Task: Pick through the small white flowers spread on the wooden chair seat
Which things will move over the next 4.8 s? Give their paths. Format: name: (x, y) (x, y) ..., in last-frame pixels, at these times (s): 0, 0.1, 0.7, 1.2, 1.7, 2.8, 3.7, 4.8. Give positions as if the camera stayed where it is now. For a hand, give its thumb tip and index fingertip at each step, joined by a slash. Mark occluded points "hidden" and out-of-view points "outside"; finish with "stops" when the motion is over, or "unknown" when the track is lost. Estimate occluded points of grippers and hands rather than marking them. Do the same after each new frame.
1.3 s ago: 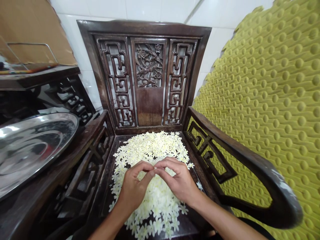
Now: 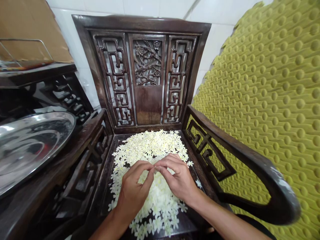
small white flower cluster: (154, 166) (154, 166) (160, 159) (155, 165) stops
left hand: (152, 169)/(155, 171) (152, 170)/(155, 172) (147, 167)/(148, 169) (155, 168)/(157, 168) (154, 169)/(156, 170) (153, 169)/(155, 169) (148, 166)/(149, 168) (155, 167)/(157, 170)
right hand: (158, 167)/(154, 169) (157, 167)/(154, 169) (165, 155)/(163, 157) (157, 164)/(155, 166) (158, 165)/(154, 167) (160, 167)/(153, 167) (162, 162)/(159, 163) (158, 164)/(155, 163)

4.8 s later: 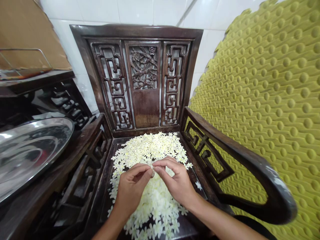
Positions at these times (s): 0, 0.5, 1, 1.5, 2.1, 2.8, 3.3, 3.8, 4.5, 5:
small white flower cluster: (152, 167) (152, 168) (152, 168) (153, 168) (151, 168) (152, 170) (152, 169) (154, 169) (159, 163) (151, 167)
left hand: (153, 170)/(155, 173) (152, 172)/(154, 174) (153, 172)/(154, 174) (153, 172)/(154, 174) (151, 170)/(153, 174) (152, 173)/(154, 177) (152, 172)/(154, 177) (152, 173)/(155, 175) (146, 168)/(145, 166) (152, 171)/(154, 175)
right hand: (156, 167)/(153, 167) (155, 168)/(153, 170) (155, 169)/(153, 170) (156, 169)/(154, 172) (155, 169)/(152, 168) (154, 170)/(152, 172) (154, 170)/(151, 172) (158, 170)/(155, 174) (164, 160)/(163, 166) (154, 169)/(152, 169)

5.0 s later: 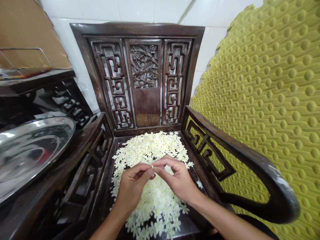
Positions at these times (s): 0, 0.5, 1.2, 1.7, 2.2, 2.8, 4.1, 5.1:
left hand: (153, 170)/(155, 174) (153, 169)/(155, 175) (154, 170)/(156, 174) (155, 173)/(157, 173) (147, 166)/(146, 161) (154, 169)/(155, 176) stops
right hand: (155, 168)/(153, 168) (156, 168)/(154, 167) (156, 168)/(154, 169) (159, 169)/(158, 173) (164, 161)/(163, 167) (157, 167)/(154, 169) stops

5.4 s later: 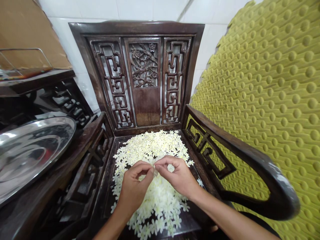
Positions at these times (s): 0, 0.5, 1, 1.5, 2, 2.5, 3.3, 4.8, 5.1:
left hand: (153, 169)/(155, 175) (154, 169)/(156, 175) (156, 170)/(159, 173) (159, 171)/(159, 166) (152, 166)/(150, 164) (154, 167)/(154, 164) (156, 169)/(154, 166) (152, 163)/(151, 169) (150, 163)/(149, 169)

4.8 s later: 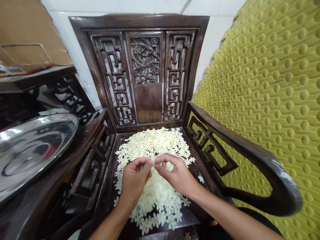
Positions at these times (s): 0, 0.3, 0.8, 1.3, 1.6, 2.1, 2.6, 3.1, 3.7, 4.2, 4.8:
small white flower cluster: (153, 163) (152, 163) (154, 163) (156, 161) (162, 152) (156, 159) (154, 160) (158, 159) (154, 159) (157, 162) (155, 163)
left hand: (154, 159)/(152, 165) (152, 159)/(151, 165) (153, 160)/(153, 166) (158, 164)/(156, 163) (151, 158)/(150, 166) (156, 162)/(154, 162) (151, 160)/(153, 167) (146, 155)/(149, 157) (148, 161)/(142, 149) (158, 165)/(157, 164) (156, 165)/(152, 164)
right hand: (157, 165)/(154, 165) (156, 166)/(154, 166) (158, 165)/(157, 168) (159, 164)/(158, 167) (166, 154)/(166, 157) (161, 163)/(161, 166) (154, 165)/(156, 164) (158, 160)/(157, 165) (158, 161)/(156, 161) (159, 162)/(157, 165) (157, 163)/(156, 168)

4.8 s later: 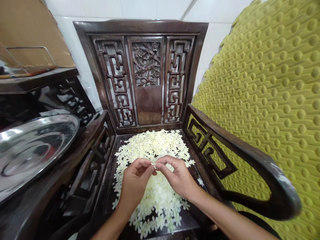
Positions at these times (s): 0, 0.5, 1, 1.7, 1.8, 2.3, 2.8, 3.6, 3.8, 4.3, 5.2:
small white flower cluster: (154, 165) (159, 164) (160, 163) (160, 163) (160, 163) (160, 163) (160, 165) (162, 167) (163, 166) (162, 166) (157, 163)
left hand: (156, 167)/(152, 166) (161, 171)/(159, 170) (159, 171)/(159, 170) (160, 170)/(159, 168) (160, 170)/(160, 169) (159, 171)/(160, 171) (162, 173)/(158, 169) (162, 172)/(163, 171) (164, 171)/(162, 171) (163, 172)/(163, 171) (158, 164)/(158, 166)
right hand: (156, 165)/(156, 170) (161, 160)/(165, 172) (163, 160)/(166, 173) (164, 162)/(165, 174) (164, 161)/(165, 173) (163, 162)/(166, 174) (164, 163)/(166, 175) (167, 163)/(167, 175) (168, 164)/(167, 174) (168, 164)/(168, 175) (160, 163)/(160, 166)

